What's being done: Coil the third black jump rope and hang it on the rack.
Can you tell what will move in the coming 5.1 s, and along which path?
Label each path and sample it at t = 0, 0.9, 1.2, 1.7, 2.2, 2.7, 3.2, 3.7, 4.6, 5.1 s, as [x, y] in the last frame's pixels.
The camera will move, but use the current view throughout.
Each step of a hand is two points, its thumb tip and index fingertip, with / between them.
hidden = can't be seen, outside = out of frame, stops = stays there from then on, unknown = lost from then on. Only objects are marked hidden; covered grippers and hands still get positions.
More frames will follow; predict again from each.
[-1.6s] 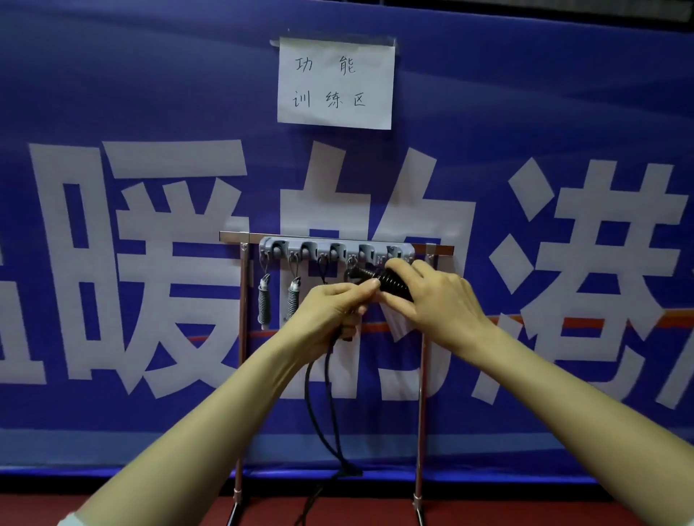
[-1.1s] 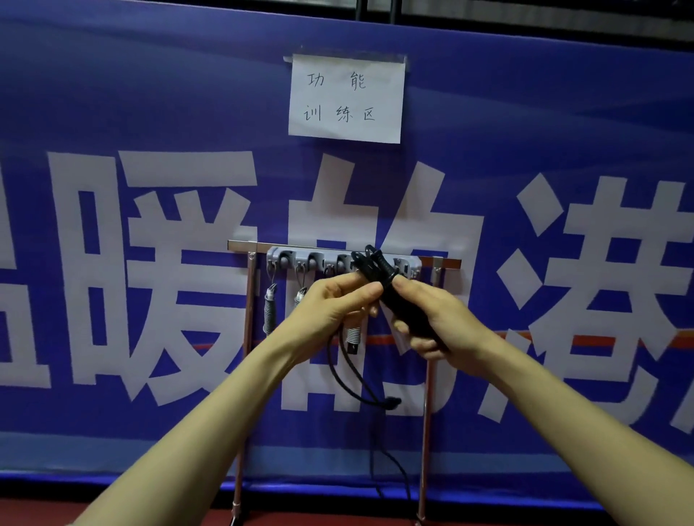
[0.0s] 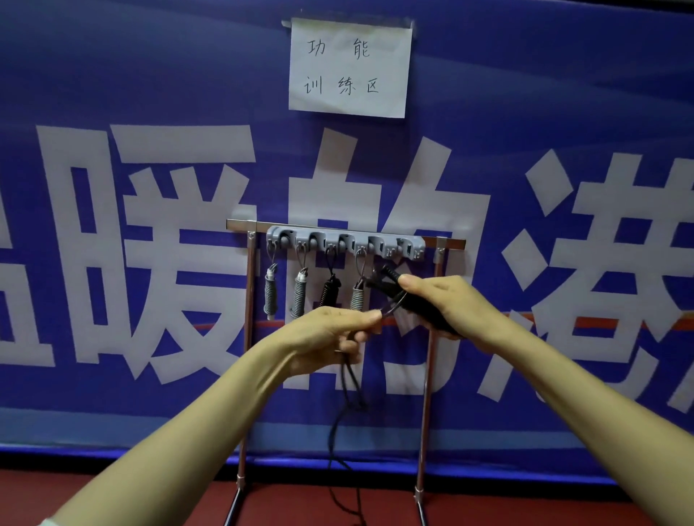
black jump rope: [412, 303] [396, 320] [391, 294] [397, 285] [396, 288] [397, 291] [397, 285] [396, 305] [389, 329] [394, 333]
left hand: [383, 318]/[382, 335] [383, 314]/[389, 311] [393, 303]/[383, 299] [383, 293]/[382, 299] [365, 288]/[370, 279] [379, 287]/[374, 285] [375, 290]/[384, 302] [377, 276]/[386, 279] [368, 305]/[371, 320] [369, 344]/[375, 356]
right hand: [400, 275]/[407, 310] [375, 325]/[377, 312] [379, 298]/[375, 262] [385, 293]/[399, 253] [380, 288]/[389, 254] [375, 288]/[380, 254] [378, 286]/[389, 250] [380, 268]/[371, 294] [372, 293]/[377, 339] [380, 305]/[388, 341]

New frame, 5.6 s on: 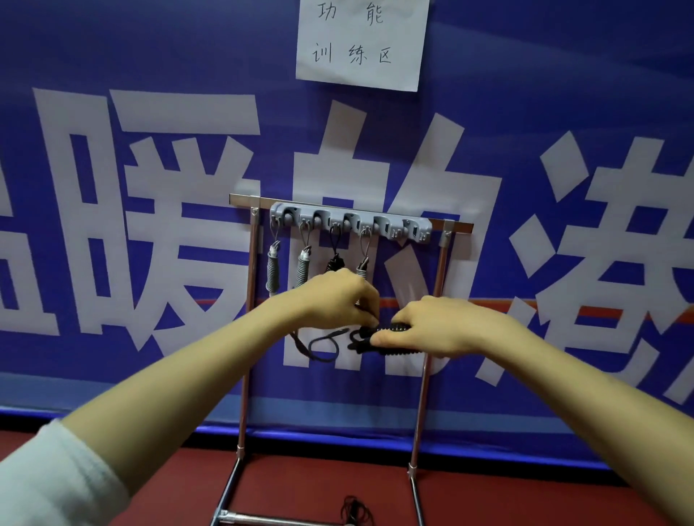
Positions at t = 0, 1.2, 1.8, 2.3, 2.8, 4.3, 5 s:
black jump rope: [390, 339] [417, 299] [397, 339] [406, 275] [408, 266] [369, 283] [349, 303]
left hand: [374, 319]/[373, 318] [380, 290]/[399, 290] [375, 312]/[375, 314] [377, 269]/[386, 262] [382, 268]/[384, 271] [369, 249]/[377, 254] [367, 276]/[368, 281]
right hand: [365, 335]/[405, 351] [409, 268]/[401, 306] [376, 330]/[408, 347] [387, 271]/[418, 280] [404, 250]/[426, 281] [383, 251]/[358, 281] [380, 271]/[375, 273]

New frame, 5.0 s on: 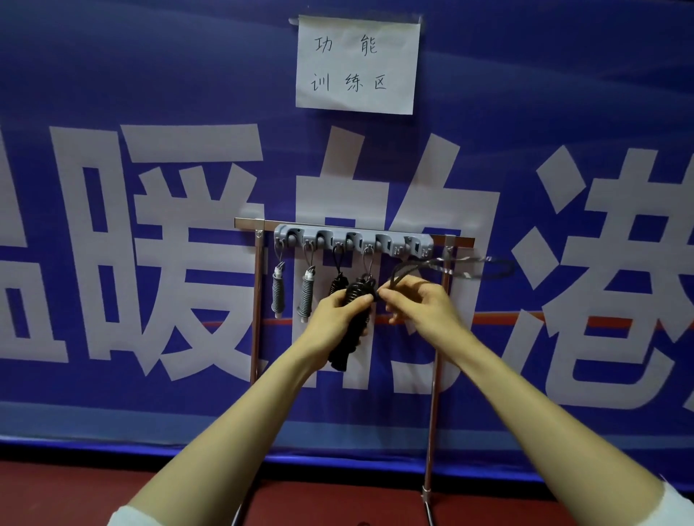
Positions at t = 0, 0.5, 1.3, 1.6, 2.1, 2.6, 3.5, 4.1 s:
black jump rope: [354, 323] [362, 336] [362, 350] [364, 341] [352, 333] [357, 326] [356, 332] [366, 316]
left hand: [370, 296]/[371, 300] [392, 345]/[388, 324] [389, 324]/[379, 343] [385, 303]/[370, 305] [374, 293]/[369, 306] [371, 275]/[375, 307] [376, 287]/[373, 304] [391, 321]/[379, 299]
right hand: [382, 291]/[378, 293] [363, 294]/[371, 309] [365, 296]/[366, 309] [370, 312]/[373, 316] [384, 298]/[387, 304] [370, 297]/[376, 315] [379, 291]/[401, 311] [380, 290]/[387, 312]

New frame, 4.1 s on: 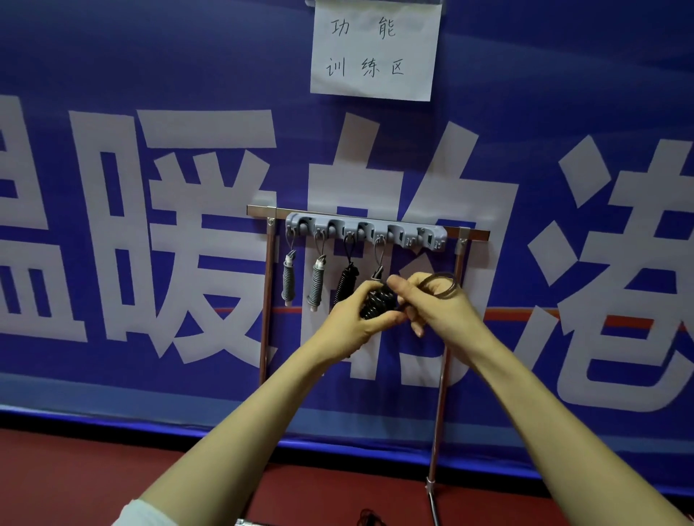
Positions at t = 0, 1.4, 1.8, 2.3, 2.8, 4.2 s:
black jump rope: [376, 306] [362, 318] [356, 322] [365, 327] [366, 329] [369, 331]
left hand: [401, 312]/[390, 289] [374, 282]/[378, 290] [353, 268]/[375, 292] [370, 274]/[384, 298] [366, 285]/[391, 299] [375, 276]/[400, 291]
right hand: [391, 280]/[398, 302] [382, 284]/[379, 282] [372, 294]/[371, 295] [377, 284]/[382, 289] [369, 290]/[369, 286] [367, 278]/[375, 281]

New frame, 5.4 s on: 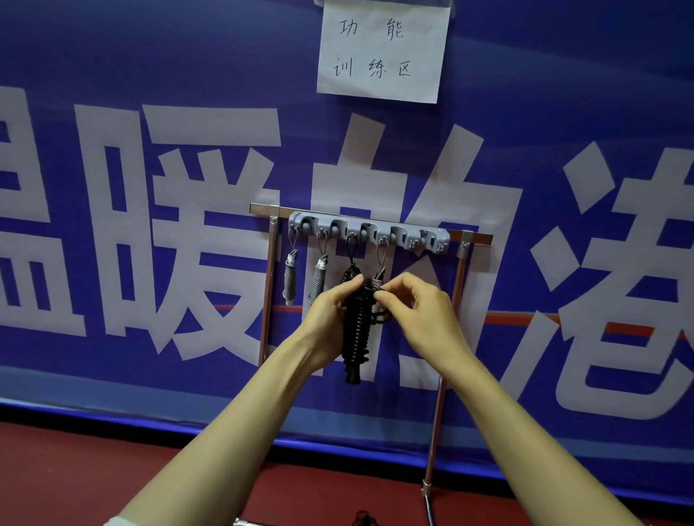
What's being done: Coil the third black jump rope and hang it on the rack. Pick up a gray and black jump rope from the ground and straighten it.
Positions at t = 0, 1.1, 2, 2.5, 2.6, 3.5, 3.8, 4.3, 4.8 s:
black jump rope: [357, 328] [353, 331] [352, 349] [380, 324] [395, 319] [411, 294] [406, 286] [406, 286] hidden
left hand: [366, 279]/[387, 298] [394, 321]/[377, 312] [400, 306]/[380, 327] [402, 286]/[394, 278] [400, 270]/[397, 269] [412, 260]/[409, 261] [401, 276]/[394, 268] [339, 392]/[343, 384] [310, 503]/[305, 501]
right hand: [378, 290]/[378, 293] [379, 301]/[376, 305] [409, 258]/[410, 259] [397, 244]/[393, 243] [400, 246]/[397, 245] [415, 261]/[418, 256] [416, 277]/[416, 272] [358, 389]/[355, 383] [349, 525]/[349, 525]

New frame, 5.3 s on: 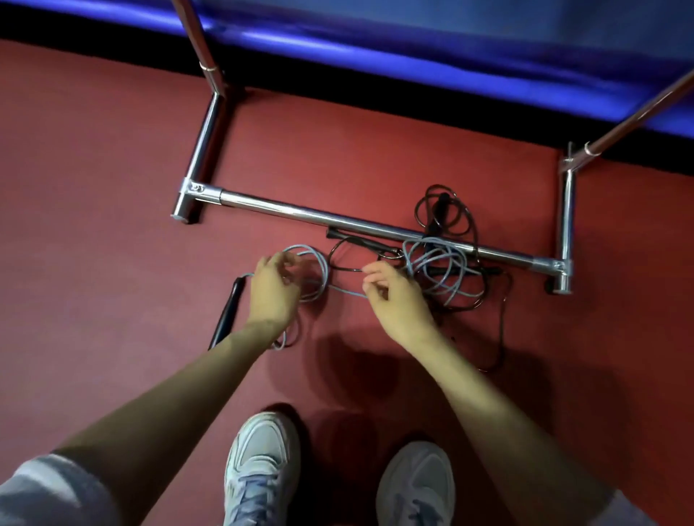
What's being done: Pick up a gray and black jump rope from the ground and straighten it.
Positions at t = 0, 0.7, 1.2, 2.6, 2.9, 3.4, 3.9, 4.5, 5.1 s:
gray jump rope with black handles: [342, 282] [315, 281] [333, 285] [396, 267] [386, 271] [358, 262] [357, 264] [318, 269] [303, 275]
left hand: [297, 275]/[304, 268] [249, 283]/[253, 279] [334, 314]/[337, 302] [409, 282]/[392, 234] [377, 251]/[375, 253] [342, 229]/[302, 227] [366, 270]/[369, 260] [305, 246]/[307, 258] [306, 248]/[310, 253]
right hand: [367, 288]/[361, 277] [332, 303]/[337, 274] [347, 309]/[343, 308] [430, 266]/[431, 252] [417, 275]/[424, 246] [420, 261]/[409, 267] [433, 229]/[398, 251] [382, 264]/[367, 250] [365, 269]/[367, 254]

